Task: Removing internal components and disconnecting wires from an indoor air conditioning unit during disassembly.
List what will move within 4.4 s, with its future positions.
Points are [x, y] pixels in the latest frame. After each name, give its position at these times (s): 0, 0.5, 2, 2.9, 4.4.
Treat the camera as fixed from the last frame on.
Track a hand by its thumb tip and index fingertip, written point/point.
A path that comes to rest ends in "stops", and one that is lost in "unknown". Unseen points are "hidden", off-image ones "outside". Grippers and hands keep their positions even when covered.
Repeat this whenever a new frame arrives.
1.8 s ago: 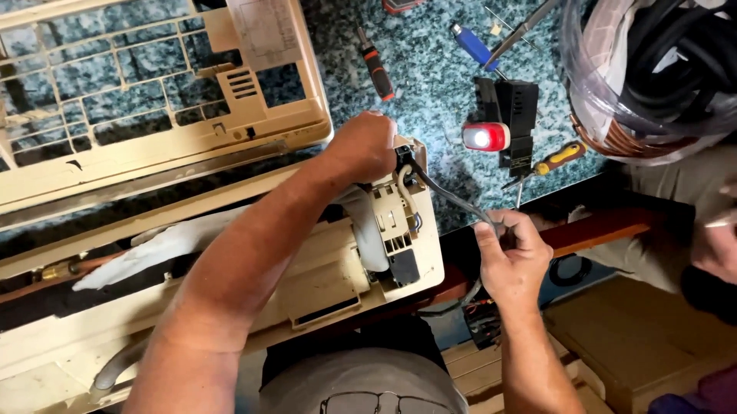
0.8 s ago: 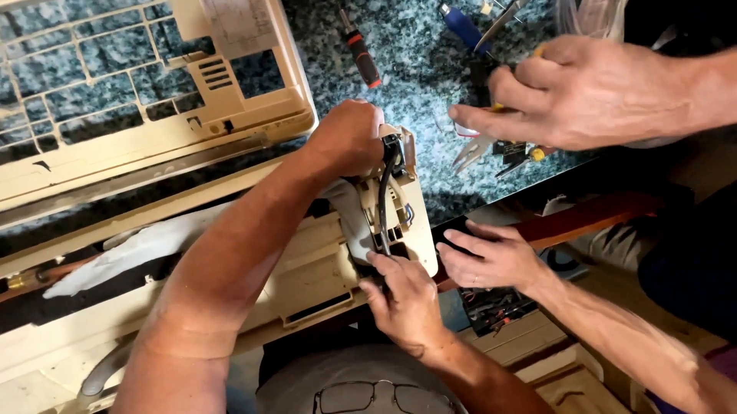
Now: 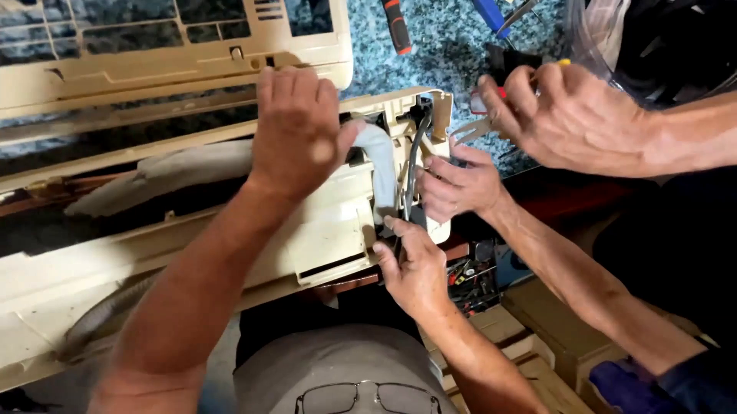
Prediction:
beige air conditioner indoor unit: [201, 224] [196, 226] [188, 227] [189, 232] [175, 243]
gray power cable: [410, 184] [407, 187] [408, 184] [408, 183] [402, 222]
black-handled screwdriver: [400, 236] [394, 243] [393, 244] [391, 244] [417, 321]
left hand: [369, 127]/[327, 107] [361, 118]/[328, 107] [364, 115]/[330, 105] [359, 110]/[331, 112] [355, 108]/[321, 118]
right hand: [377, 246]/[391, 221] [372, 246]/[388, 222] [372, 247]/[386, 223] [375, 248]/[383, 224] [396, 327]/[409, 306]

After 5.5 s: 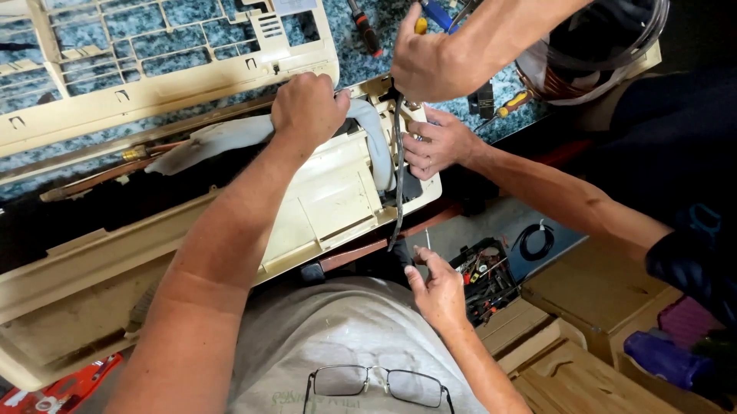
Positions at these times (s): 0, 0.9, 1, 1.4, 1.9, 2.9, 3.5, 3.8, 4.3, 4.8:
beige air conditioner indoor unit: [215, 221] [219, 218] [220, 218] [219, 217] [219, 215] [223, 214] [231, 208] stops
right hand: [408, 268]/[418, 248] [409, 263]/[418, 244] [409, 263]/[417, 245] [411, 263]/[418, 245] [412, 264]/[419, 245] [410, 262]/[416, 242] [399, 268]/[404, 250] stops

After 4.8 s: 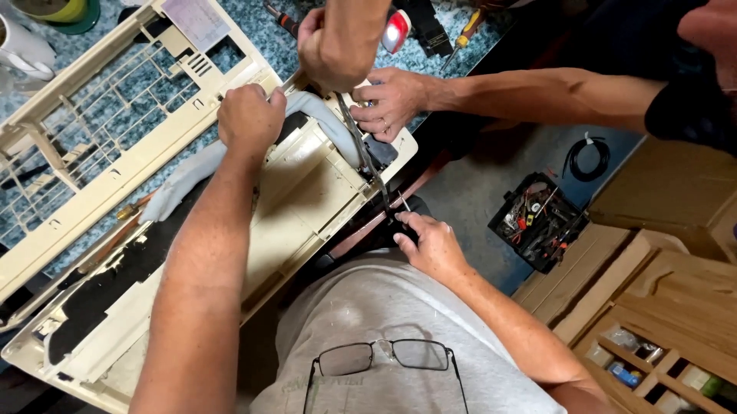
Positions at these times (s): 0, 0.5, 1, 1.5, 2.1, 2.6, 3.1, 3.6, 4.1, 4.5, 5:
beige air conditioner indoor unit: [222, 230] [222, 231] [222, 231] [222, 231] [220, 232] [220, 232] [217, 229] [219, 235] [217, 216] [210, 205] [224, 195]
black-handled screwdriver: [411, 224] [411, 224] [410, 223] [410, 222] [409, 221] [409, 219] [408, 216] [398, 199] [378, 165] [385, 166] [409, 173]
left hand: [272, 90]/[268, 113] [273, 90]/[268, 113] [273, 89]/[268, 113] [275, 90]/[267, 112] [276, 91]/[269, 112] [276, 91]/[269, 111] [277, 90]/[268, 106] [283, 90]/[266, 99] [283, 87]/[268, 96] [279, 88]/[261, 96] [281, 89]/[262, 93]
right hand: [396, 237]/[396, 217] [395, 236]/[396, 216] [396, 235]/[396, 216] [397, 235]/[396, 216] [395, 234]/[395, 215] [394, 233]/[394, 213] [399, 229]/[395, 206] [397, 211]/[393, 184] [377, 168]/[376, 170] [370, 176]/[375, 165] [396, 181]/[394, 169]

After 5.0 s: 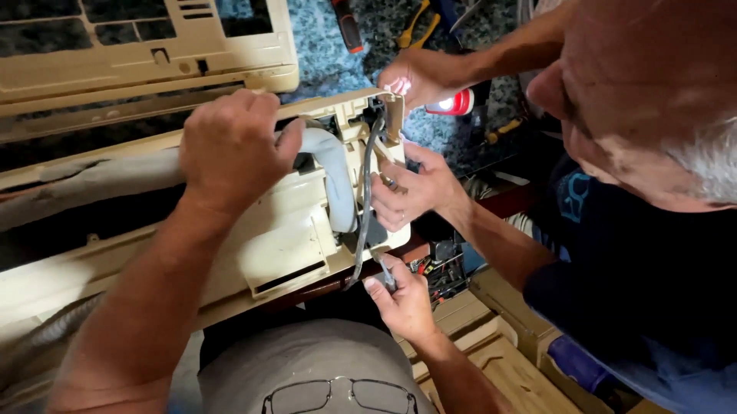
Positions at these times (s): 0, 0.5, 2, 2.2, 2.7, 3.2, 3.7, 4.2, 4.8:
beige air conditioner indoor unit: [150, 236] [153, 234] [141, 244] [130, 243] [113, 253] stops
black-handled screwdriver: [388, 277] [388, 276] [390, 275] [389, 276] [380, 280] [376, 281] [377, 272] [374, 271] [370, 275]
left hand: [300, 123]/[271, 112] [298, 125]/[266, 116] [288, 117]/[263, 101] [293, 112]/[264, 113] [293, 120]/[268, 124] [292, 120]/[271, 122] [292, 122]/[261, 133] [289, 120]/[260, 132] [295, 124]/[266, 124]
right hand: [370, 278]/[374, 261] [371, 279]/[379, 261] [374, 280]/[380, 260] [374, 282]/[380, 260] [365, 286]/[371, 266] [371, 290]/[372, 287] [374, 276]/[373, 277] [371, 274]/[368, 274] [367, 280]/[364, 282]

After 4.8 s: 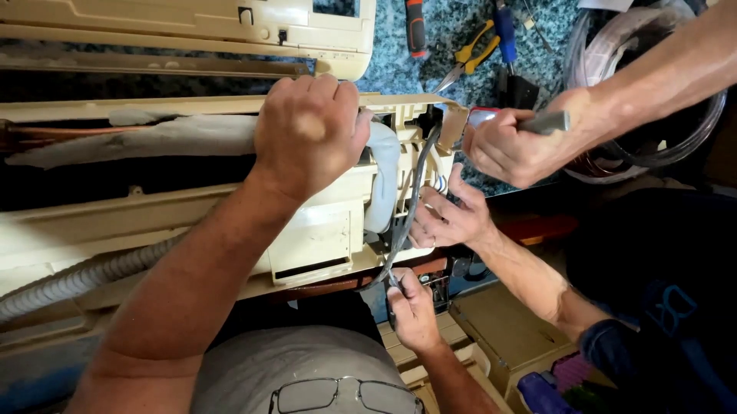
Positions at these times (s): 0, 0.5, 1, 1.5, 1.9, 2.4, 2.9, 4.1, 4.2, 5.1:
beige air conditioner indoor unit: [159, 209] [160, 211] [168, 215] [165, 203] [124, 178] [132, 151] [145, 145] [133, 150] [134, 148] [127, 148]
black-handled screwdriver: [395, 282] [398, 282] [420, 244] [427, 188] [426, 173] [429, 168] stops
left hand: [366, 118]/[341, 112] [362, 110]/[341, 115] [365, 110]/[345, 110] [376, 121]/[341, 109] [370, 141]/[342, 109] [360, 158]/[344, 106] [346, 146]/[350, 99] [338, 139]/[353, 105] [337, 138]/[352, 103] [339, 124]/[351, 97]
right hand: [394, 287]/[387, 288] [403, 293]/[389, 282] [425, 239]/[411, 220] [432, 180]/[424, 181] [430, 170]/[427, 170] [427, 169]/[421, 168] [429, 175]/[419, 171] [434, 181]/[420, 178] stops

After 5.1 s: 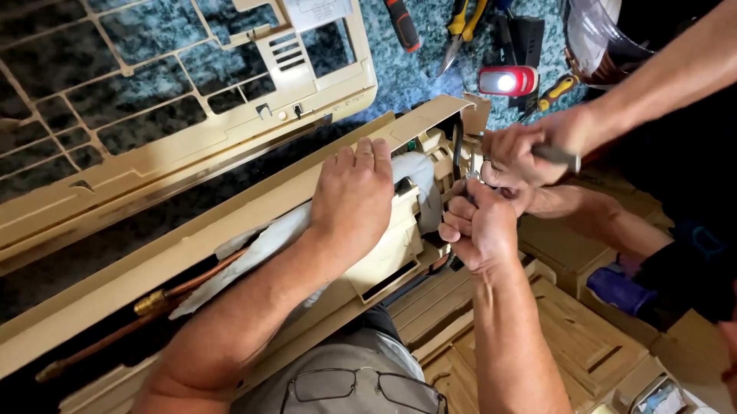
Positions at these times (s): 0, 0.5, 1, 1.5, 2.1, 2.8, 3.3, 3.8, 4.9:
right hand: [473, 180]/[462, 187] [472, 180]/[460, 188] [473, 185]/[459, 189] [471, 178]/[460, 183] [468, 166]/[454, 168] [473, 169]/[456, 183] [481, 172]/[466, 185] [480, 169]/[466, 174] [477, 183]/[472, 188]

